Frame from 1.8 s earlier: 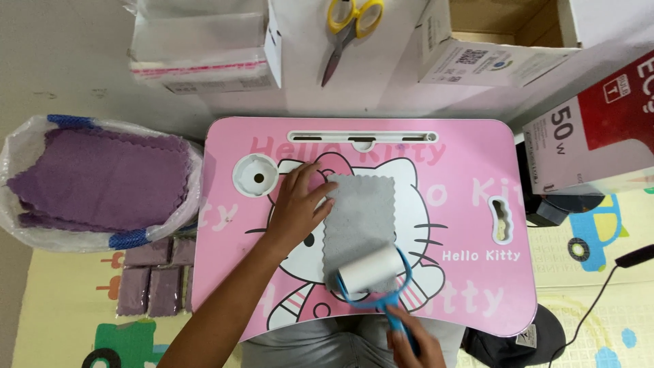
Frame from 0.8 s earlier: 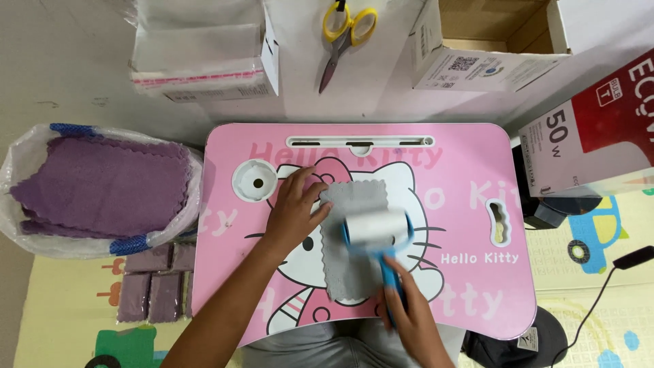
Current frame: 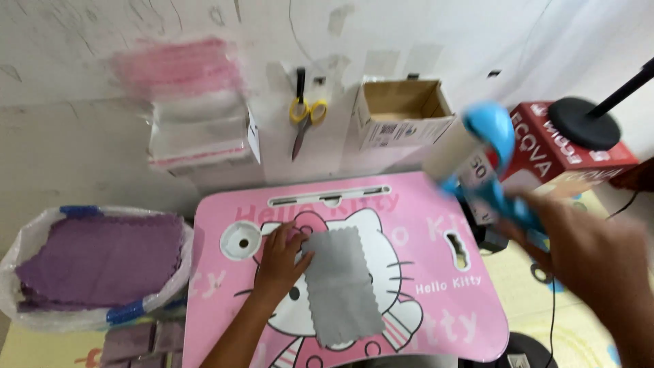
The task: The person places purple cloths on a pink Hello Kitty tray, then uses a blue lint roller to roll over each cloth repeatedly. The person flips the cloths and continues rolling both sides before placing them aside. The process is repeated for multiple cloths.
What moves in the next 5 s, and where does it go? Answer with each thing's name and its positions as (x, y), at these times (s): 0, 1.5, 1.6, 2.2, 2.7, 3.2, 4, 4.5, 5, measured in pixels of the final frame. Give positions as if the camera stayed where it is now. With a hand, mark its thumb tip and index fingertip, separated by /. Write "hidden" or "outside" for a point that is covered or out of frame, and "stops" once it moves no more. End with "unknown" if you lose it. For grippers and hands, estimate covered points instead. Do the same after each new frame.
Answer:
blue lint roller: (482, 174) (401, 106) (398, 108) (414, 108) stops
purple and grey scalloped cloth: (341, 285) (341, 285) (341, 285) (341, 285) (340, 283) (335, 251) (341, 274) stops
left hand: (311, 253)/(306, 240) (310, 253)/(305, 238) (310, 253)/(305, 238) (304, 245)/(303, 232) (300, 242)/(300, 237) (300, 214)/(300, 210) (312, 298)/(317, 296) (312, 303)/(317, 302) (312, 302)/(316, 302)
right hand: (502, 221)/(527, 195) (428, 98)/(414, 112) (421, 96)/(409, 114) (363, 233)/(360, 224) (353, 233)/(352, 228) (355, 207)/(349, 195) (376, 288)/(373, 284) (378, 294)/(372, 289) (377, 295)/(373, 290)

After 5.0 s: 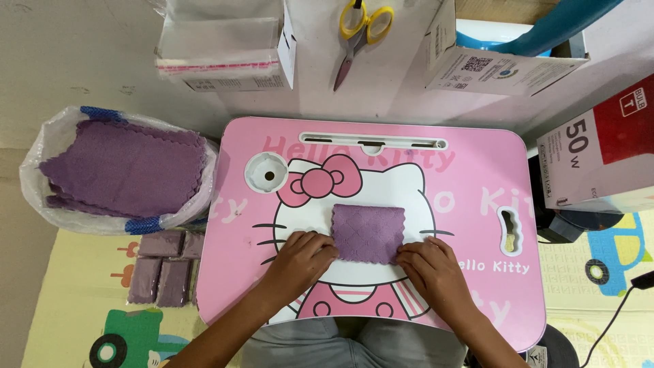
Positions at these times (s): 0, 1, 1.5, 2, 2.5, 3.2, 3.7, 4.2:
blue lint roller: (526, 41) (526, 41) (526, 41) outside (469, 231) (376, 212) (391, 246) (377, 210)
purple and grey scalloped cloth: (368, 234) (362, 216) stops
left hand: (330, 253)/(335, 255) (343, 233)/(331, 199) (345, 243)/(333, 194) (345, 242)/(334, 195) (345, 248)/(332, 195) (344, 248)/(329, 189) stops
right hand: (402, 262)/(398, 256) (355, 286)/(345, 265) (623, 60)/(522, 15) outside (508, 286)/(507, 248) (393, 241)/(394, 222) (404, 282)/(407, 260) (386, 238)/(391, 221)

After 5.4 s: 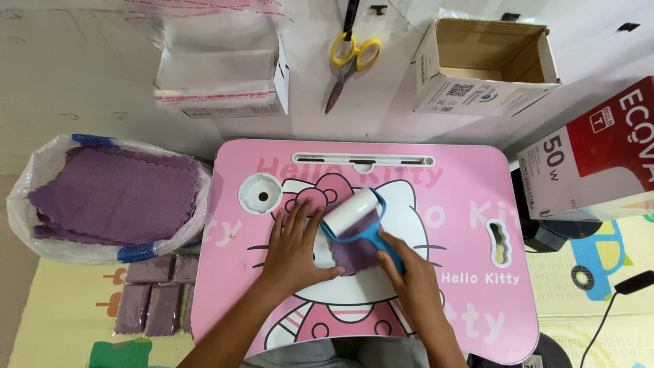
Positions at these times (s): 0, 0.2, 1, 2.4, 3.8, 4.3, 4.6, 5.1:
blue lint roller: (363, 227) (385, 262) (375, 233) (409, 304) (445, 274) (391, 273) (365, 236) (368, 244)
purple and grey scalloped cloth: (356, 241) (356, 241) (356, 241) (356, 241) (362, 229) (348, 229) stops
left hand: (341, 270)/(321, 208) (343, 271)/(321, 207) (342, 270)/(324, 207) (345, 269)/(334, 211) (308, 238)/(328, 233) (313, 249)/(334, 241) (298, 237)/(310, 219) (308, 243)/(320, 219)
right hand: (378, 255)/(380, 233) (403, 295)/(403, 274) (385, 267)/(391, 248) (432, 336)/(433, 320) (464, 311)/(467, 293) (412, 306)/(412, 287) (380, 267)/(383, 249) (384, 278)/(387, 259)

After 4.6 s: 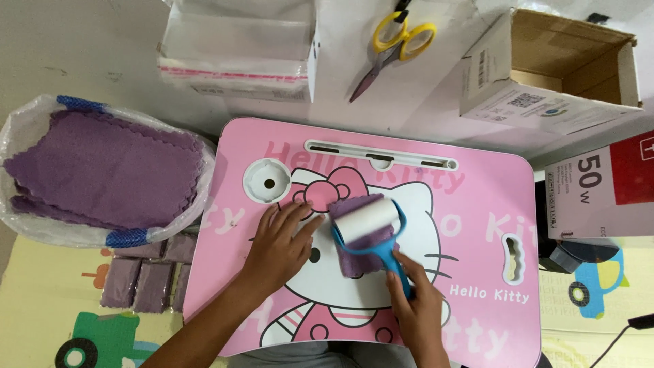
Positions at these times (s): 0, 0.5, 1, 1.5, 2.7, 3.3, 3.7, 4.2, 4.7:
blue lint roller: (376, 239) (379, 248) (388, 271) (379, 241) (388, 287) (374, 228) (380, 250) (372, 240) (379, 257)
left hand: (305, 235)/(321, 217) (315, 242)/(332, 220) (322, 247)/(336, 226) (321, 248)/(326, 218) (318, 244)/(334, 226) (318, 243)/(327, 209) (318, 245)/(332, 219) (320, 245)/(321, 209) (320, 249)/(333, 220)
right hand: (391, 275)/(394, 255) (393, 287)/(398, 267) (398, 310)/(404, 289) (388, 281)/(394, 259) (400, 328)/(405, 305) (378, 261)/(386, 242) (389, 289)/(396, 268) (390, 275)/(391, 256) (395, 294)/(398, 273)

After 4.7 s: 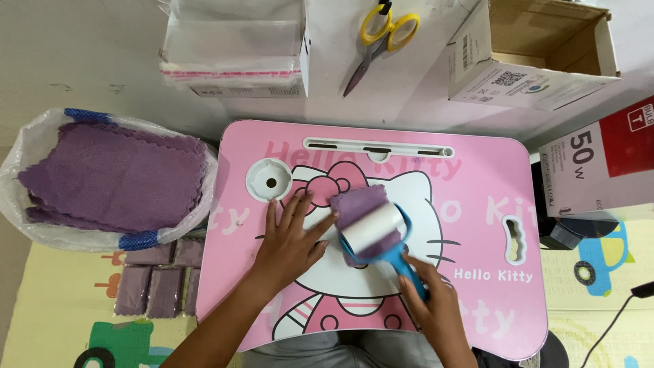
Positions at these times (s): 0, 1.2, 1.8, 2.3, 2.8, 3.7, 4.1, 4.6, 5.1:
blue lint roller: (383, 245) (400, 273) (354, 205) (400, 279) (371, 208) (512, 216) outside (541, 29) (538, 42)
left hand: (325, 241)/(336, 212) (325, 239)/(334, 211) (323, 240)/(312, 196) (325, 239)/(336, 214) (325, 239)/(320, 200) (326, 240)/(336, 213) (323, 238)/(335, 214) (324, 237)/(334, 214) (321, 233)/(324, 205)
right hand: (401, 279)/(403, 259) (418, 308)/(419, 286) (373, 231)/(373, 211) (415, 318)/(418, 296) (380, 238)/(383, 221) (541, 291)/(566, 256) outside (641, 17)/(600, 48) (627, 39)/(584, 54)

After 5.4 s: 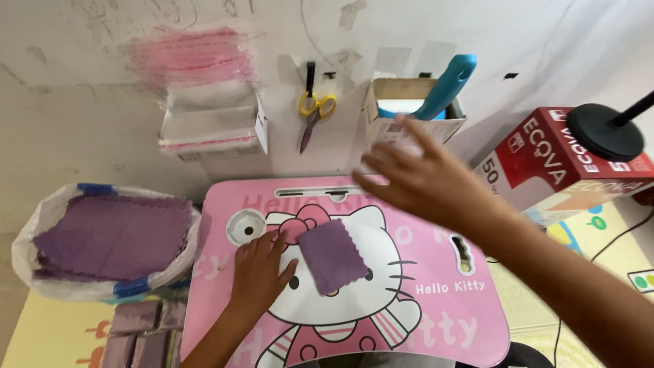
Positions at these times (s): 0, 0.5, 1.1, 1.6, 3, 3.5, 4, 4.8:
purple and grey scalloped cloth: (332, 257) (336, 257) (335, 257) (338, 263) (340, 269) (340, 270) (330, 266) (329, 266)
left hand: (294, 261)/(285, 233) (307, 247)/(300, 234) (309, 241)/(310, 226) (313, 251)/(317, 241) (317, 285)/(326, 284) (310, 285)/(320, 283) (300, 262)/(313, 246) (297, 261)/(311, 247)
right hand: (396, 177)/(354, 171) (342, 230)/(336, 213) (347, 231)/(348, 228) (353, 244)/(354, 242) (363, 277)/(362, 272) (363, 278)/(362, 272) (331, 325)/(322, 299) (455, 113)/(412, 104)

